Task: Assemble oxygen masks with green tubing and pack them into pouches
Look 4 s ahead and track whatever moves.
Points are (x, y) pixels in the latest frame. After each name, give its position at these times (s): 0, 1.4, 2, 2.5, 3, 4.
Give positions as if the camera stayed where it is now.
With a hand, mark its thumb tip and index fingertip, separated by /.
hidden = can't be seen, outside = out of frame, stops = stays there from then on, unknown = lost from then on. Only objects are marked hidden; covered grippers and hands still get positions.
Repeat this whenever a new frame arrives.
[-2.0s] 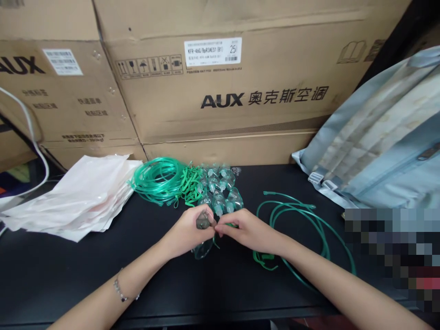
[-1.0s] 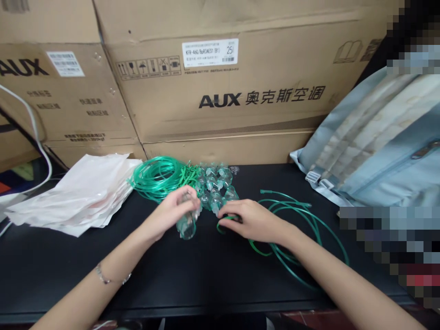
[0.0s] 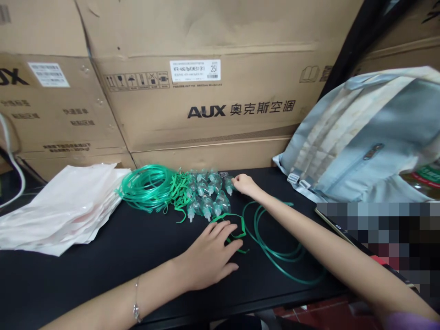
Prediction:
coil of green tubing: (282, 240) (273, 228) (266, 238) (263, 236) (261, 236) (148, 180)
left hand: (237, 265)/(243, 244) (229, 204)/(227, 202) (255, 254)/(244, 242) (252, 211)/(250, 206) (246, 206)/(251, 199) (143, 162)/(142, 155)
right hand: (229, 180)/(231, 179) (266, 249)/(257, 234) (267, 211)/(268, 205) (274, 202)/(269, 203) (264, 209)/(259, 199) (157, 162)/(160, 157)

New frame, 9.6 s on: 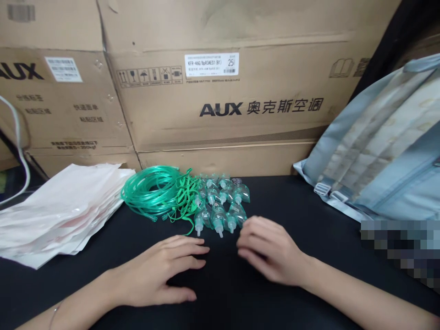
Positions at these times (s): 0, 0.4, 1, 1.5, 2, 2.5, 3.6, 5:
clear green oxygen mask: (236, 215) (246, 209) (218, 220) (220, 223) (222, 226) (220, 224) (221, 225) (207, 269)
left hand: (191, 297)/(206, 266) (191, 261)/(206, 260) (225, 243)/(218, 210) (225, 243)/(220, 214) (227, 246)/(222, 215) (226, 246)/(223, 215) (224, 243)/(216, 204) (220, 248)/(223, 263)
right hand: (240, 251)/(232, 244) (251, 211)/(244, 207) (250, 211)/(246, 197) (252, 194)/(246, 188) unknown

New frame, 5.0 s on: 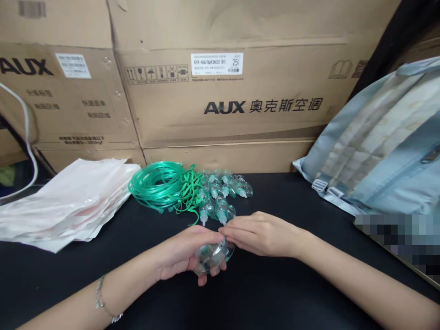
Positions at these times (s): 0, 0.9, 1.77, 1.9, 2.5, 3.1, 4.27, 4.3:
clear green oxygen mask: (213, 254) (227, 263) (228, 257) (228, 258) (228, 257) (229, 257) (245, 213) (250, 209)
left hand: (226, 234)/(229, 248) (235, 266)/(228, 233) (234, 267)/(236, 231) (233, 269)/(236, 233) (234, 269)/(237, 233) (234, 269)/(237, 233) (223, 216)/(220, 220) (221, 215)/(218, 217)
right hand: (230, 240)/(222, 234) (234, 243)/(231, 247) (257, 174)/(254, 178) (248, 180)/(247, 184) (242, 179)/(241, 175) (241, 179)/(240, 176) (247, 202)/(238, 200) (251, 197)/(242, 197)

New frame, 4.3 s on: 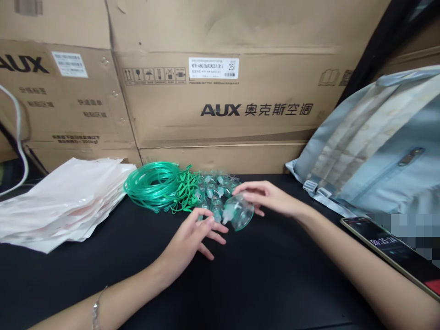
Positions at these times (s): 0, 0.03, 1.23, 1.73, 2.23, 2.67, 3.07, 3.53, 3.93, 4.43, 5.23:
clear green oxygen mask: (202, 210) (202, 210) (202, 210) (202, 210) (202, 210) (202, 210) (202, 210) (202, 209) (217, 201) (215, 214) (215, 216)
small metal nose clip: hidden hidden hidden hidden hidden hidden hidden hidden hidden (239, 179) (235, 188)
left hand: (217, 214)/(214, 218) (215, 213)/(212, 216) (193, 279)/(211, 235) (194, 280)/(211, 233) unknown
right hand: (241, 201)/(232, 199) (244, 196)/(236, 197) (223, 287)/(207, 241) (234, 274)/(213, 238) (236, 275)/(213, 238) unknown

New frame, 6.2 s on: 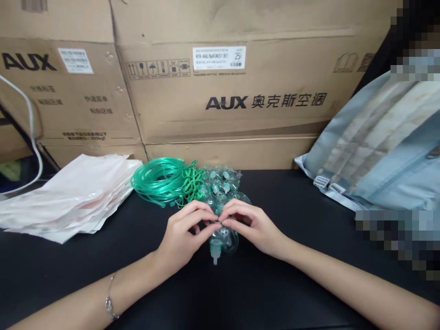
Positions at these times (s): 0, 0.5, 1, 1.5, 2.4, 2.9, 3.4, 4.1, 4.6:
clear green oxygen mask: (221, 237) (223, 237) (223, 240) (224, 234) (223, 236) (224, 237) (227, 243) (223, 248) (223, 247)
small metal nose clip: (219, 221) (221, 221) (221, 222) (222, 220) (221, 222) (222, 225) (224, 228) (227, 226) (223, 225)
left hand: (218, 224)/(219, 224) (217, 219)/(215, 227) (220, 222)/(213, 218) (218, 222)/(211, 224) (221, 223)/(210, 222) (217, 230)/(211, 219) (220, 229)/(214, 219) (224, 233)/(217, 230) (222, 227)/(216, 229)
right hand: (223, 222)/(219, 221) (225, 224)/(220, 205) (224, 229)/(221, 209) (226, 222)/(224, 206) (224, 225)/(223, 212) (227, 229)/(225, 210) (231, 227)/(220, 213) (226, 244)/(219, 227) (230, 224)/(225, 221)

